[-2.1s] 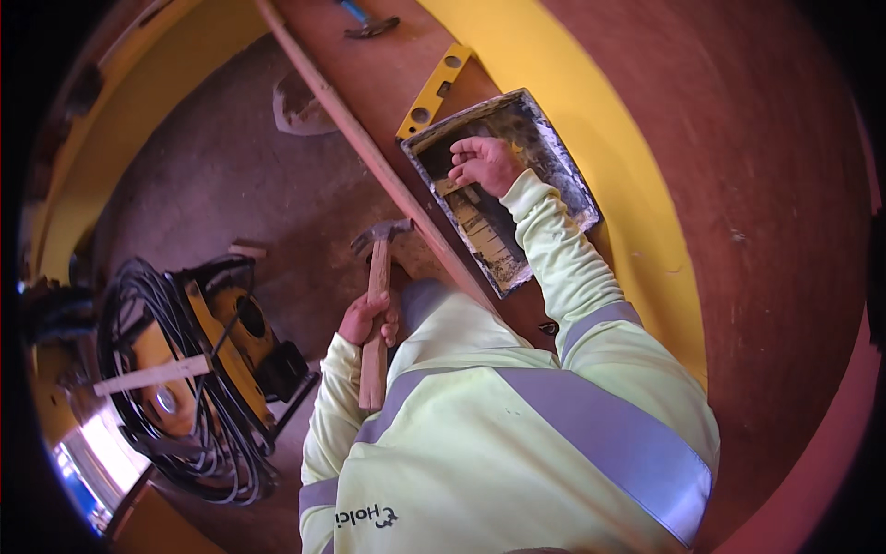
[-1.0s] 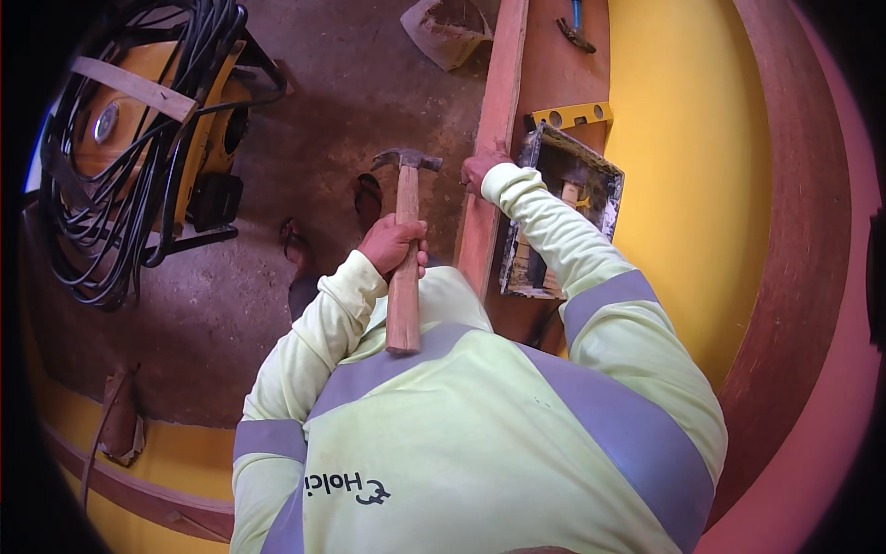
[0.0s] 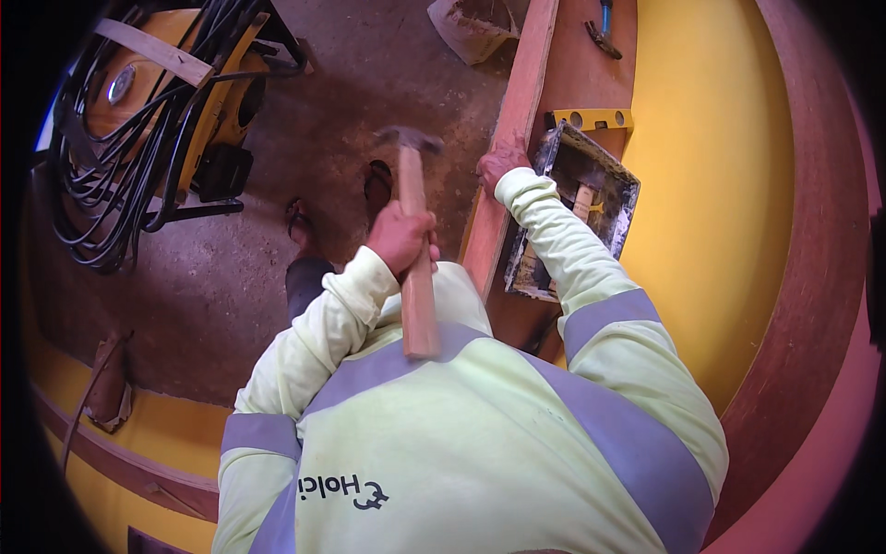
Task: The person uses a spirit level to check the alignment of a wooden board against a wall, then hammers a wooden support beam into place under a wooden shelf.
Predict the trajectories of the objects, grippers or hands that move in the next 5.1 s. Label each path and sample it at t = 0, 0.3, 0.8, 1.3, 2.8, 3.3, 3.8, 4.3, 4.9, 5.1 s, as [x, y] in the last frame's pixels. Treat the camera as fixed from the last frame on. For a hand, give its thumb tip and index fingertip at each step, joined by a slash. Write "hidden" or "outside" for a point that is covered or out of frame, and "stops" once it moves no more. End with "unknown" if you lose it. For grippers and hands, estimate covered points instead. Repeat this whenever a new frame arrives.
claw hammer with wooden handle: [413, 208] [435, 224] [430, 235] [407, 211] [428, 221] [434, 225] [425, 225] [458, 250] [444, 231] [408, 211]
long wooden edge board: [507, 150] [507, 150] [507, 150] [510, 142] [495, 222] stops
left hand: [435, 218]/[429, 223] [457, 237]/[450, 243] [450, 243]/[445, 244] [424, 218]/[419, 218] [426, 255]/[423, 239] [422, 257]/[416, 240] [426, 251]/[414, 232] [443, 271]/[441, 257] [432, 258]/[423, 242] [413, 259]/[405, 240]
right hand: [489, 176]/[489, 177] [489, 176]/[489, 176] [488, 178]/[490, 176] [514, 128]/[534, 87] [519, 130]/[547, 82] [524, 134]/[550, 85] stops

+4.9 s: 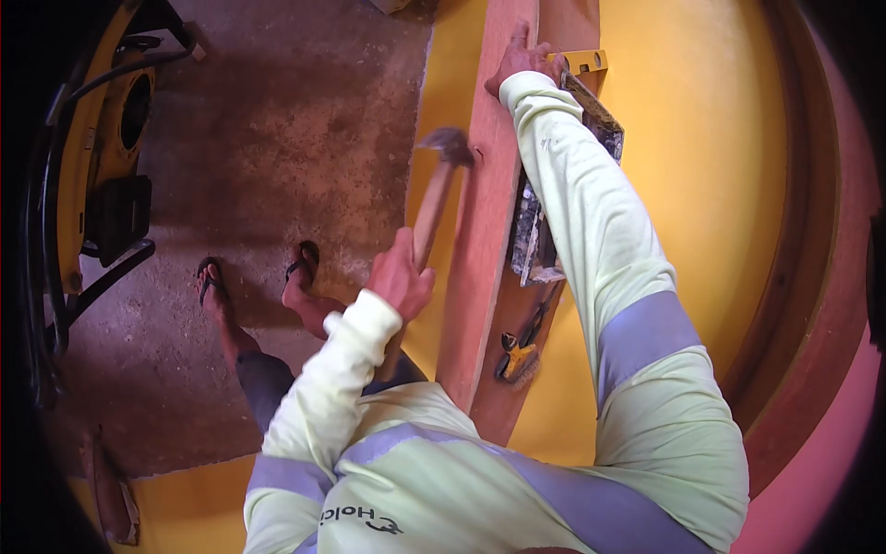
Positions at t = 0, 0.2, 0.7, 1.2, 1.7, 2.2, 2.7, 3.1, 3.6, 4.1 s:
claw hammer with wooden handle: [426, 226] [377, 210] [374, 208] [378, 208] [377, 224] [440, 172] [432, 163] [411, 172] [402, 138] [424, 222]
left hand: [417, 264]/[401, 245] [398, 275]/[381, 252] [391, 271]/[375, 246] [406, 271]/[387, 248] [397, 262]/[377, 237] [462, 198]/[431, 180] [427, 188]/[419, 161] [412, 201]/[414, 172] [415, 168]/[408, 146] [430, 258]/[412, 244]

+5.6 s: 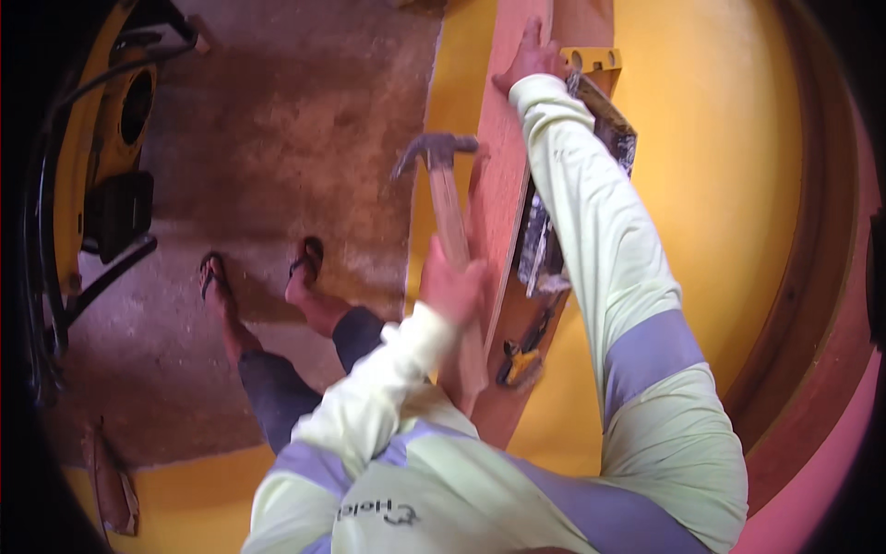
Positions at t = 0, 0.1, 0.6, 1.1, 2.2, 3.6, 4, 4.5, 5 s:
claw hammer with wooden handle: [450, 233] [387, 216] [393, 214] [341, 211] [427, 242] hidden hidden hidden hidden
long wooden edge board: [498, 201] [492, 201] [484, 201] [477, 203] [457, 124] outside outside outside outside
left hand: [331, 241]/[339, 231] [397, 240]/[380, 229] [431, 246]/[405, 234] [393, 239]/[376, 230] [429, 280]/[418, 258] unknown
right hand: [504, 72]/[539, 18] [504, 73]/[540, 21] [505, 72]/[538, 22] [503, 70]/[536, 19] [509, 62]/[523, 29] outside outside unknown

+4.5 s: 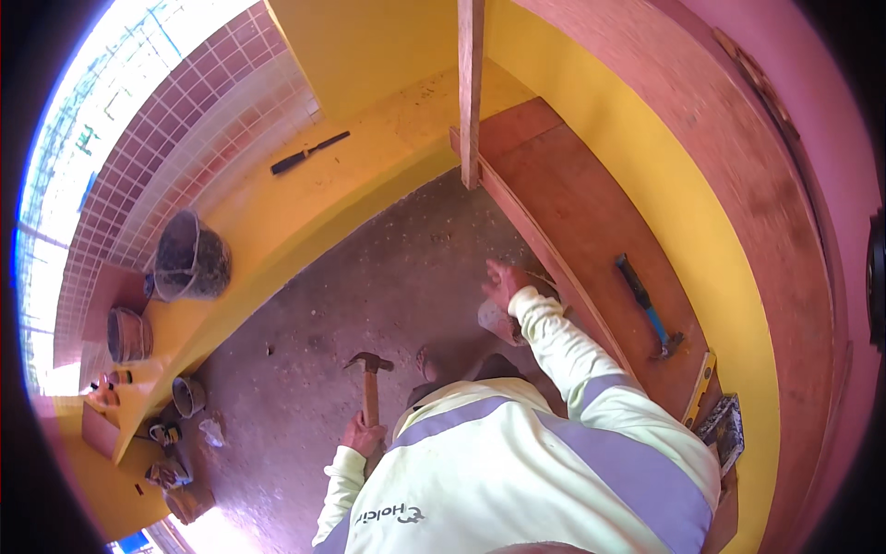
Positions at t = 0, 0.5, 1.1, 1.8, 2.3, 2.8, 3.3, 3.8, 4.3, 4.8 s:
claw hammer with wooden handle: [371, 397] [336, 318] [343, 266] [340, 177] [352, 168] stops
long wooden edge board: [570, 288] [486, 180] [597, 361] [605, 363] [516, 267] [539, 295] [548, 306] [548, 309] [565, 323] [568, 318]
left hand: [385, 429]/[374, 422] [339, 347]/[332, 344] [337, 283]/[331, 281] [340, 199]/[338, 195] [397, 170]/[393, 170] [452, 166]/[475, 167] [450, 164]/[474, 162] [452, 161]/[475, 161] [449, 157]/[475, 158] [387, 174]/[369, 158]
right hand: [486, 290]/[490, 267] [457, 169]/[475, 162] [520, 216]/[532, 207] [531, 232]/[559, 234] [541, 245]/[550, 239] [561, 256]/[568, 250] [558, 247]/[566, 242] [576, 297]/[565, 297] [591, 309]/[571, 300] [545, 271]/[557, 251]

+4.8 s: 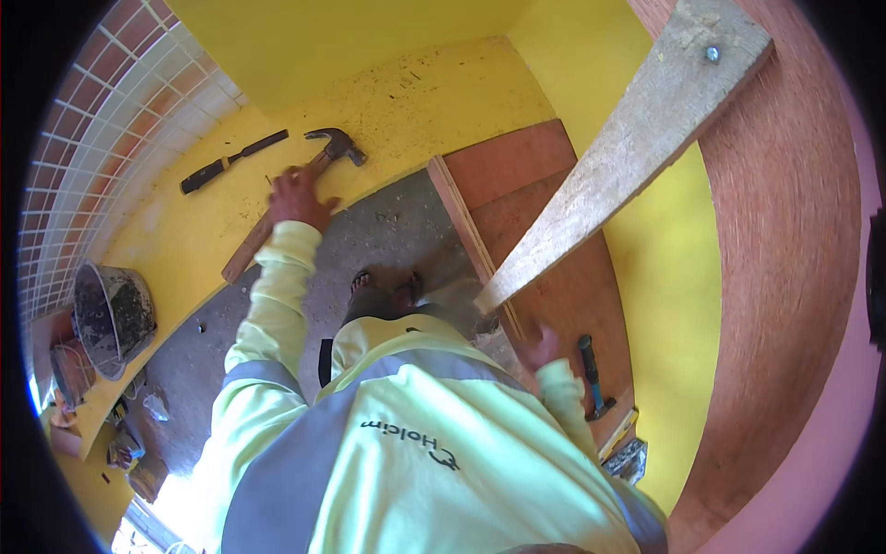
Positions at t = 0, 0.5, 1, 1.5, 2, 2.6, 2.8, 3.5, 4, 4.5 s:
claw hammer with wooden handle: [288, 198] [334, 254] [422, 273] [430, 249] [431, 251] [405, 296] [431, 254] [414, 272] [346, 315] [295, 250]
long wooden edge board: [509, 321] [481, 252] [470, 242] [470, 243] [475, 245] [476, 246] [466, 242] [465, 236] [482, 282] [526, 370]
left hand: [335, 200]/[312, 174] [349, 274]/[345, 261] [439, 276]/[428, 273] [442, 251]/[434, 254] [439, 248]/[436, 256] [422, 281]/[421, 285] [427, 254]/[428, 258] [437, 256]/[433, 261] [360, 319]/[355, 317] [285, 292]/[287, 268]
right hand: [509, 345]/[525, 317] [494, 301]/[498, 277] [496, 302]/[506, 267] [500, 304]/[508, 267] [501, 303]/[511, 268] [497, 301]/[512, 269] [497, 305]/[509, 270] [497, 304]/[508, 268] [483, 304]/[504, 277] [492, 329]/[487, 303]

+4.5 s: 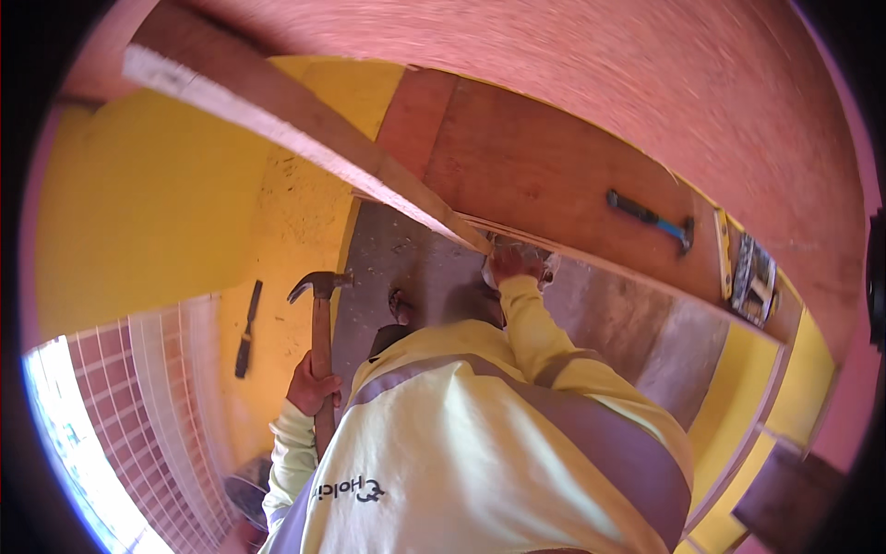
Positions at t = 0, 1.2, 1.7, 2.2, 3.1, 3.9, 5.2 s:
claw hammer with wooden handle: [321, 353] [298, 299] [299, 292] stops
long wooden edge board: [588, 260] hidden [568, 249] [569, 251] [565, 251] hidden [601, 253]
left hand: [341, 384]/[331, 367] [318, 293]/[308, 294] [389, 204]/[414, 203] [373, 212]/[395, 183] [369, 211]/[395, 183] unknown

